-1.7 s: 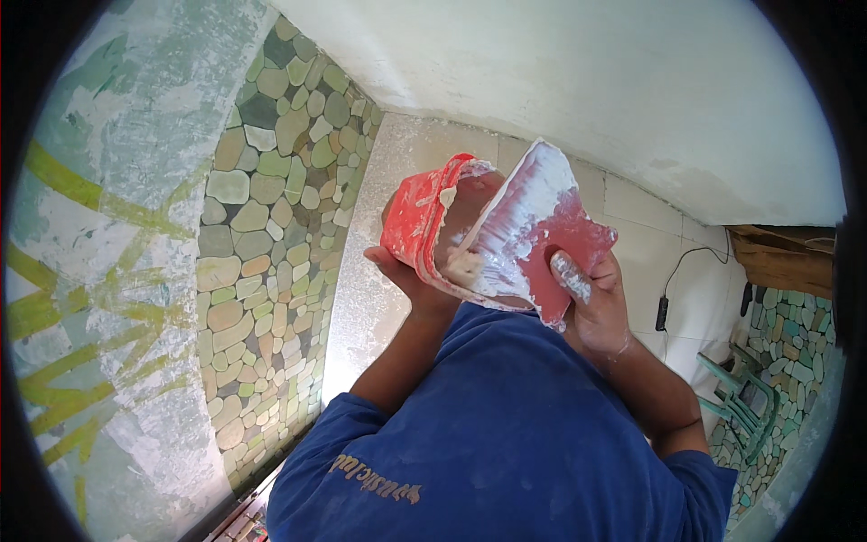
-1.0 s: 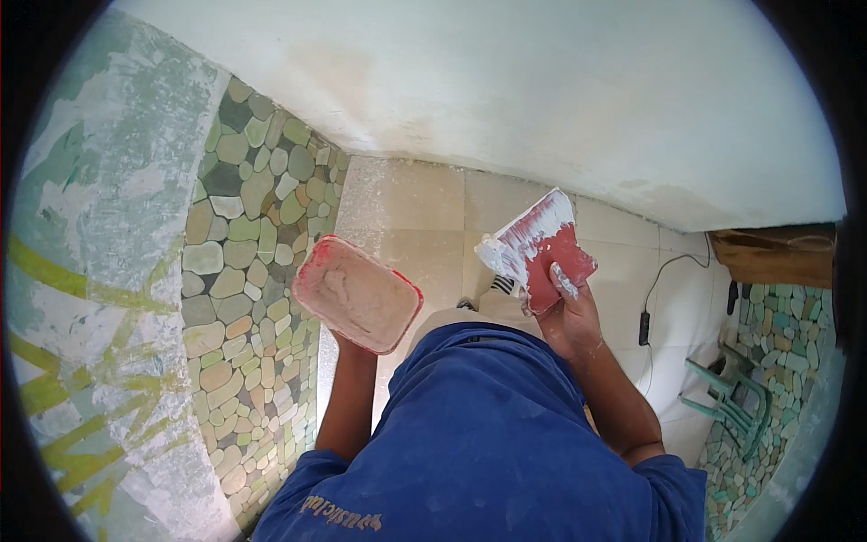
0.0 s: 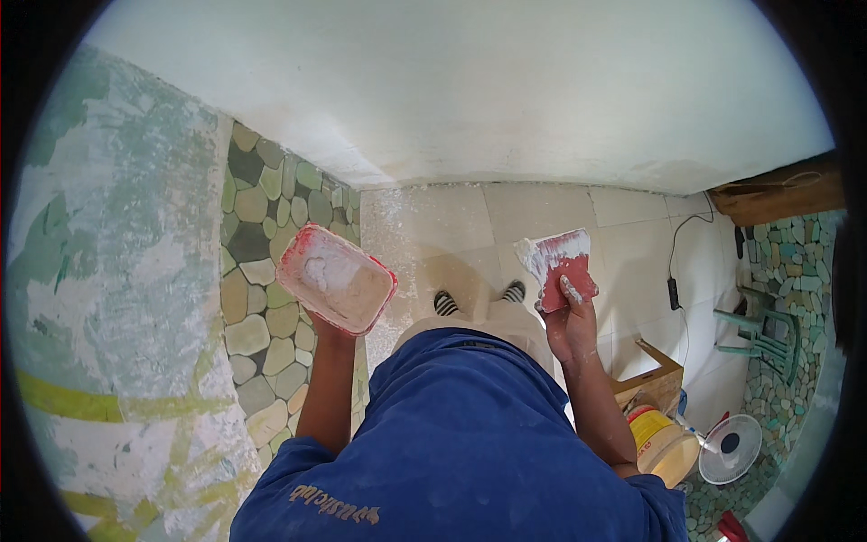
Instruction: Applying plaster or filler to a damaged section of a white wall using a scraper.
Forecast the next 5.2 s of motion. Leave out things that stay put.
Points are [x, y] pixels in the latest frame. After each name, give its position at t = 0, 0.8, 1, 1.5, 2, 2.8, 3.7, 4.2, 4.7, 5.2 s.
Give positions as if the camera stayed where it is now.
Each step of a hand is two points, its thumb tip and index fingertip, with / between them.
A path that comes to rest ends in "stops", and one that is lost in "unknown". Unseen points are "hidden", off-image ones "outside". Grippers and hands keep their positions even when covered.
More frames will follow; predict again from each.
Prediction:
red plastic filler tub: [336, 280] [359, 247] [370, 242] [338, 197] [321, 177] [393, 180] [405, 189] [394, 198] [403, 198] [405, 194]
red plastic scraper: [561, 267] [593, 246] [594, 249] [558, 214] [514, 203] [510, 126] [493, 132] [528, 132] [535, 140] [521, 136]
left hand: [297, 280]/[325, 254] [318, 235]/[347, 213] [327, 227]/[358, 206] [298, 185]/[330, 168] [308, 151]/[340, 147] [391, 158]/[411, 172] [405, 174]/[423, 189] [396, 181]/[412, 196] [406, 183]/[421, 197] [407, 181]/[422, 194]
right hand: [566, 279]/[564, 264] [595, 256]/[594, 246] [598, 259]/[597, 249] [561, 224]/[562, 217] [514, 208]/[523, 204] [492, 134]/[510, 128] [490, 148]/[498, 137] [514, 145]/[526, 135] [525, 150]/[533, 143] [515, 152]/[526, 144]

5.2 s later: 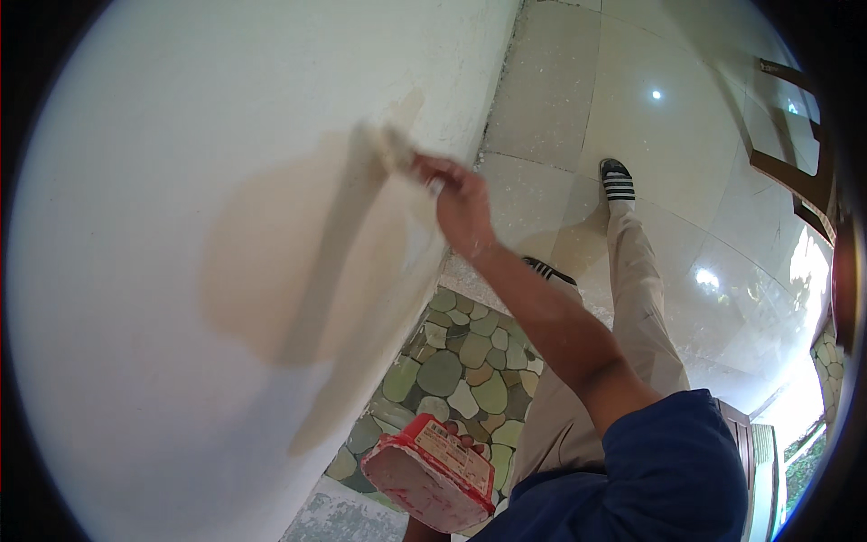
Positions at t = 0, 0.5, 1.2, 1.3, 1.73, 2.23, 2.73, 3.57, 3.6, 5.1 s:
red plastic filler tub: [429, 473] [428, 476] [437, 468] [432, 474] [443, 468] [444, 470] [440, 474] [445, 474] [444, 475] [456, 474]
red plastic scraper: [402, 156] [353, 218] [402, 190] [431, 118] [386, 171] [414, 111] [419, 105] [404, 115] [392, 127] [385, 139]
left hand: [412, 457]/[447, 423] [413, 459]/[443, 427] [414, 455]/[451, 423] [413, 457]/[447, 425] [420, 453]/[454, 422] [423, 457]/[458, 424] [416, 463]/[451, 432] [425, 460]/[457, 435] [425, 459]/[456, 435] [441, 461]/[467, 437]
right hand: [435, 176]/[421, 151] [399, 235]/[369, 211] [434, 201]/[413, 182] [467, 144]/[452, 122] [422, 195]/[396, 173] [435, 138]/[419, 116] [438, 133]/[421, 105] [424, 129]/[412, 116] [415, 146]/[402, 133] [410, 177]/[386, 156]

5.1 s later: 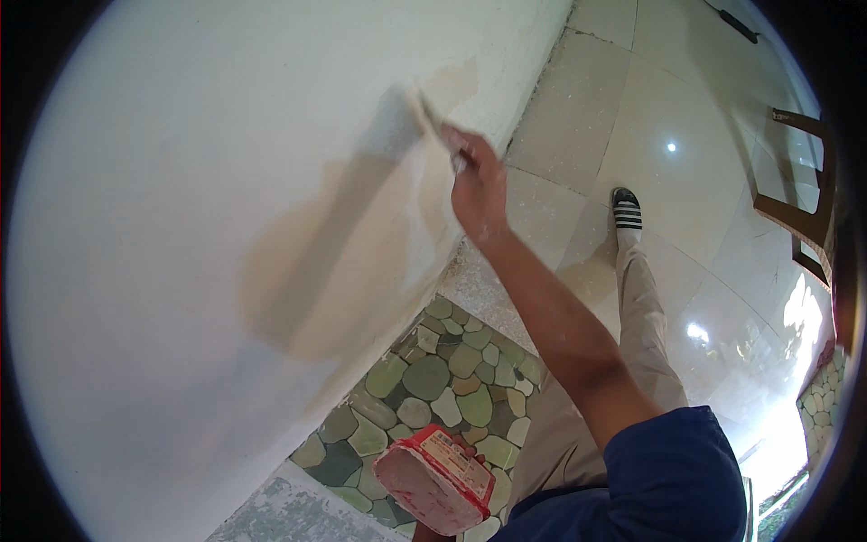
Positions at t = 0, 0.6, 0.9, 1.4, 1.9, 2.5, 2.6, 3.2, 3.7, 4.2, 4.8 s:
red plastic filler tub: [435, 480] [434, 476] [431, 477] [439, 490] [456, 455] [502, 541] outside outside outside hidden hidden
red plastic scraper: [435, 122] [474, 89] [367, 195] [416, 56] [602, 301] outside outside hidden hidden hidden hidden
left hand: [422, 463]/[453, 442] [420, 460]/[454, 438] [414, 459]/[453, 435] [420, 463]/[463, 434] [435, 434]/[466, 422] outside/[477, 524] outside outside/[728, 538] outside outside unknown
right hand: [450, 164]/[432, 138] [480, 118]/[469, 97] [403, 211]/[378, 184] [423, 76]/[416, 70] [604, 305]/[596, 291] outside outside unknown

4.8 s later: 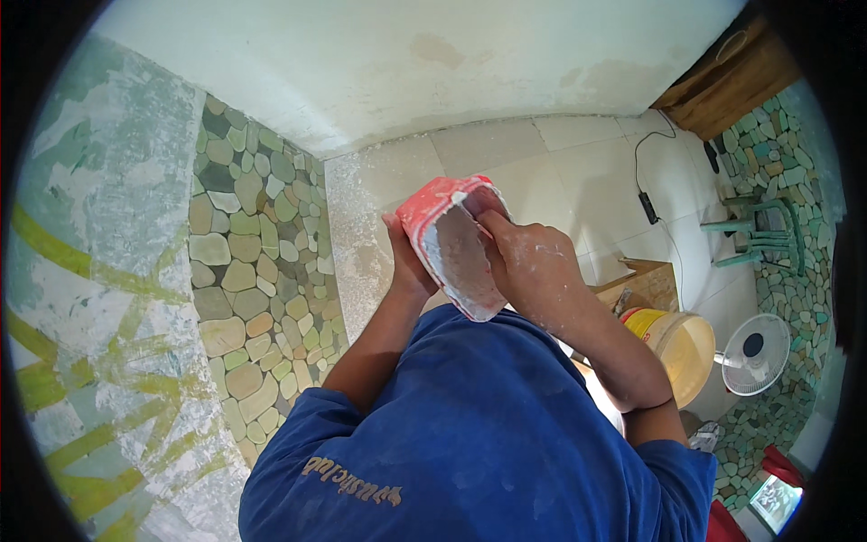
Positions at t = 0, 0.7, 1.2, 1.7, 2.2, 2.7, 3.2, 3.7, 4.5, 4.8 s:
red plastic filler tub: [452, 244] [459, 247] [461, 247] [472, 249] [486, 255] [496, 245] [563, 267] [651, 290] [674, 318] [671, 319]
red plastic scraper: [474, 248] [470, 262] [468, 256] [481, 257] [501, 284] [590, 257] [653, 301] [702, 376] [610, 339] [602, 333]
left hand: [373, 214]/[447, 185] [391, 204]/[456, 192] [388, 200]/[457, 187] [398, 202]/[470, 187] [413, 209]/[478, 198] [444, 186]/[505, 188] [560, 210]/[589, 226] [656, 263]/[672, 281] [679, 295]/[671, 305] [674, 296]/[666, 303]
right hand: [488, 243]/[483, 226] [480, 269]/[478, 247] [485, 262]/[485, 248] [498, 263]/[503, 254] [529, 301]/[525, 287] [601, 260]/[594, 258] [665, 314]/[663, 303] [705, 379]/[704, 375] [616, 328]/[612, 326] [611, 333]/[608, 331]

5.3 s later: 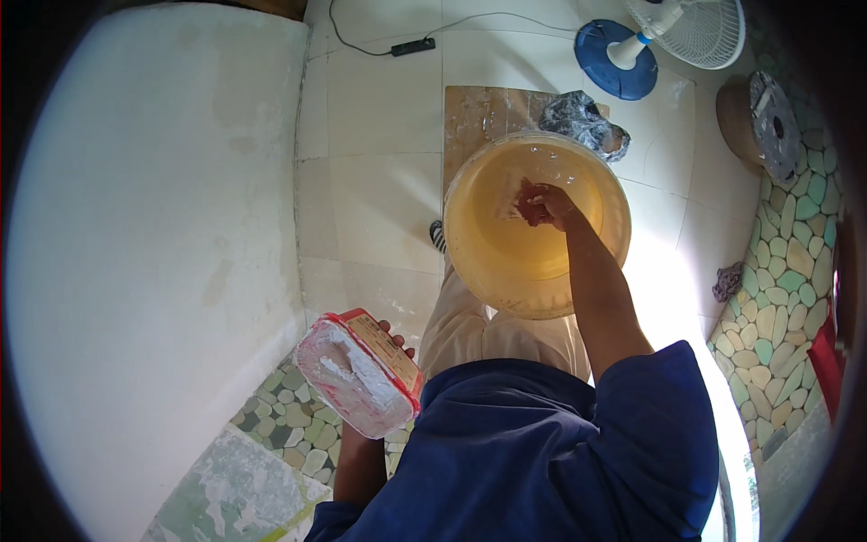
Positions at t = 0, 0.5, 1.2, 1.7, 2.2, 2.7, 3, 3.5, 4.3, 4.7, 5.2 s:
red plastic filler tub: [359, 373] [388, 331] [496, 280] [482, 281] [455, 267] [447, 255] [451, 267] [433, 285] [400, 317] [383, 321] [408, 318]
red plastic scraper: [523, 202] [530, 188] [496, 310] [462, 349] [462, 310] [444, 329] [407, 325] [437, 343] [448, 393] [446, 413] [409, 451]
left hand: [337, 354]/[367, 319] [357, 312]/[392, 285] [430, 235]/[497, 207] [399, 244]/[468, 206] [345, 247]/[420, 181] [345, 233]/[409, 178] [339, 242]/[410, 182] unknown
right hand: [528, 196]/[525, 190] [541, 193]/[536, 180] [528, 329]/[520, 300] [483, 365]/[481, 341] [478, 338]/[484, 303] [485, 353]/[450, 331] [482, 344]/[426, 334] [494, 378]/[460, 355] [499, 418]/[465, 385] [479, 439]/[459, 398] [442, 473]/[423, 439]

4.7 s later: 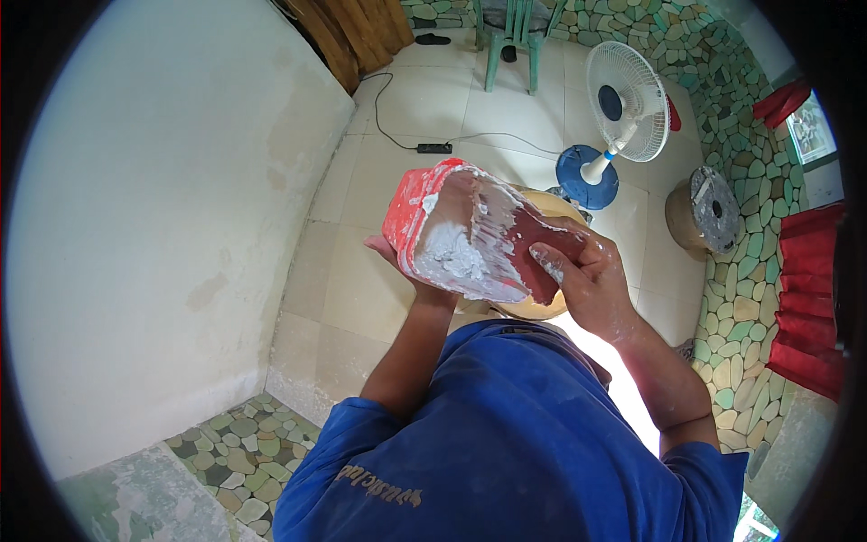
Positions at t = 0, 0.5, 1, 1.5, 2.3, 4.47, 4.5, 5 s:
red plastic filler tub: [458, 230] [468, 240] [470, 258] [459, 252] [465, 242] [468, 255] [467, 254] [457, 249]
red plastic scraper: [518, 236] [505, 237] [527, 260] [522, 265] [466, 272] [534, 259] [532, 259] [517, 265]
left hand: [360, 242]/[421, 177] [385, 248]/[441, 194] [370, 255]/[442, 194] [358, 264]/[429, 195] [369, 256]/[423, 206] [361, 247]/[428, 191] [359, 247]/[427, 190] [345, 242]/[417, 184]
right hand: [538, 249]/[524, 226] [525, 251]/[515, 223] [554, 275]/[536, 255] [541, 277]/[531, 251] [510, 309]/[487, 273] [561, 282]/[543, 247] [559, 278]/[541, 245] [540, 270]/[522, 248]

